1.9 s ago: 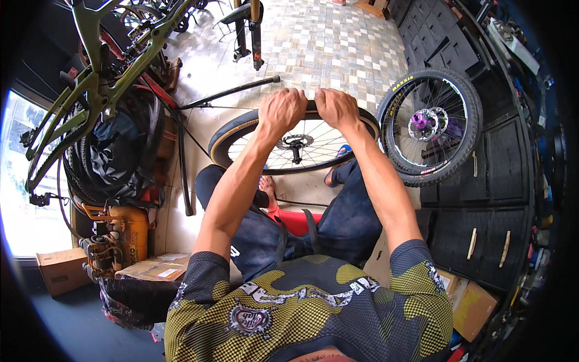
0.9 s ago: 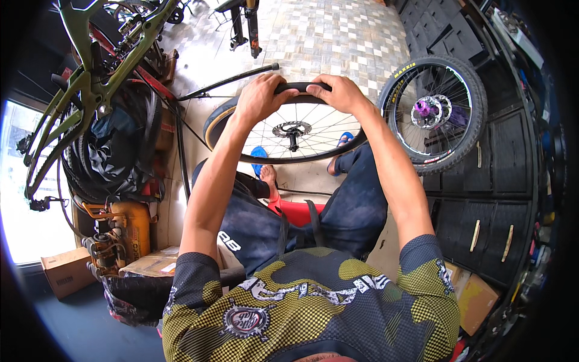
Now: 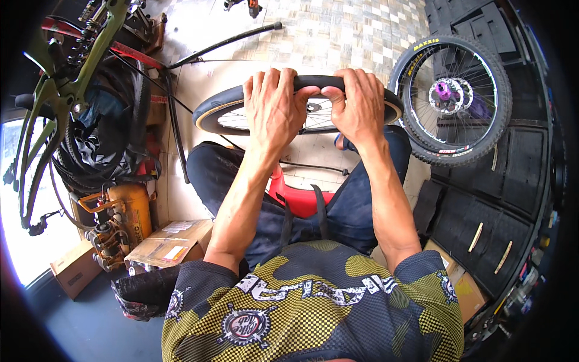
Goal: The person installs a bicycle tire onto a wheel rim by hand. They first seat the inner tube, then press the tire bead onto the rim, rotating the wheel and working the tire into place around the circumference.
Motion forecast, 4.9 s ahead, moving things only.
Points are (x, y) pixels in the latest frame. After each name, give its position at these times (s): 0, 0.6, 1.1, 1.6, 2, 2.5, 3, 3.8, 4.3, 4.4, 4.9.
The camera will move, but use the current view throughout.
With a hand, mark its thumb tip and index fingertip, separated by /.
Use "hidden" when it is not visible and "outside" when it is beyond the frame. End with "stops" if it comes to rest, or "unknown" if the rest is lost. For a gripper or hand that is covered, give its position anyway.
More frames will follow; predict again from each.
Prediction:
black bicycle wheel with tan-wall tire: (298, 109) (301, 100) (299, 98) (300, 99) (297, 100) (293, 91) stops
left hand: (315, 87)/(292, 80) (300, 47)/(278, 39) (256, 35)/(242, 42) (257, 29)/(247, 36) (286, 32)/(275, 25) (290, 16)/(282, 16) (294, 9)/(282, 9) (288, 8)/(282, 8) (291, 8)/(283, 9) (296, 9)/(288, 10) (245, 18)/(238, 35)
right hand: (321, 84)/(339, 77) (324, 54)/(334, 40) (337, 33)/(339, 30) (341, 26)/(342, 30) (329, 24)/(333, 32) (308, 7)/(313, 15) (304, 0)/(309, 6) outside/(308, 6) outside/(308, 5) (305, 0)/(310, 6) (309, 11)/(321, 24)

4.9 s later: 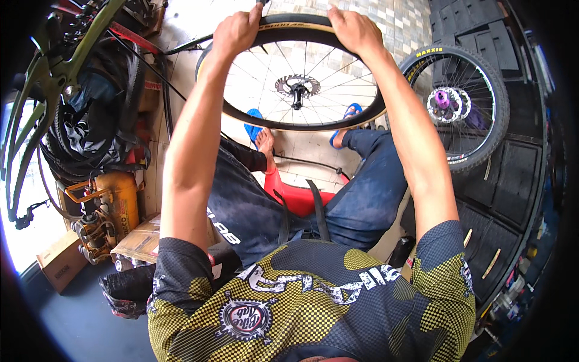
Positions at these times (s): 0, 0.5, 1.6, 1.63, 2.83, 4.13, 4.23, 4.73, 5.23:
black bicycle wheel with tan-wall tire: (297, 85) (296, 87) (290, 95) (289, 95) (272, 108) (270, 115) (268, 110) (272, 112) (275, 114)
left hand: (260, 7)/(248, 24) (274, 12)/(270, 29) (268, 20)/(266, 25) (267, 22)/(264, 25) (240, 69)/(273, 37) (264, 61)/(279, 52) (264, 58)/(279, 57) (272, 63)/(283, 57) (267, 61)/(278, 57)
right hand: (327, 8)/(334, 23) (299, 7)/(320, 27) (294, 14)/(310, 27) (293, 16)/(310, 28) (275, 36)/(301, 41) (269, 40)/(293, 46) (269, 39)/(292, 41) (273, 41)/(295, 51) (271, 46)/(290, 46)

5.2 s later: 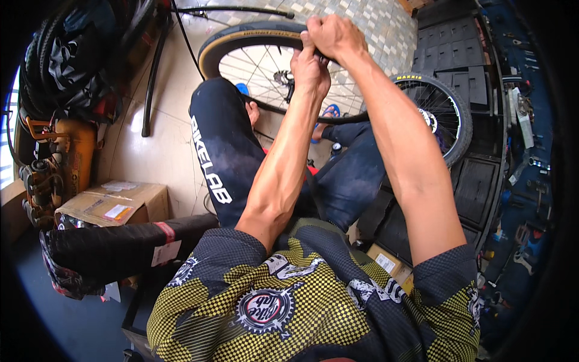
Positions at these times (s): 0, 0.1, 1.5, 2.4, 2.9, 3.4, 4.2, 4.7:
black bicycle wheel with tan-wall tire: (289, 79) (289, 76) (287, 73) (296, 74) (289, 70) (311, 72) (347, 75) (339, 64)
left hand: (303, 30)/(310, 31) (304, 27)/(311, 30) (311, 24)/(314, 27) (319, 37)/(316, 34) (317, 30)/(314, 42) (287, 43)/(267, 32) (346, 76)/(345, 49) (347, 83)/(340, 51)
right hand: (314, 19)/(322, 27) (315, 16)/(325, 25) (323, 14)/(331, 26) (325, 12)/(334, 35) (325, 17)/(332, 25) (347, 16)/(353, 43) (367, 48)/(362, 50) (346, 46)/(352, 36)

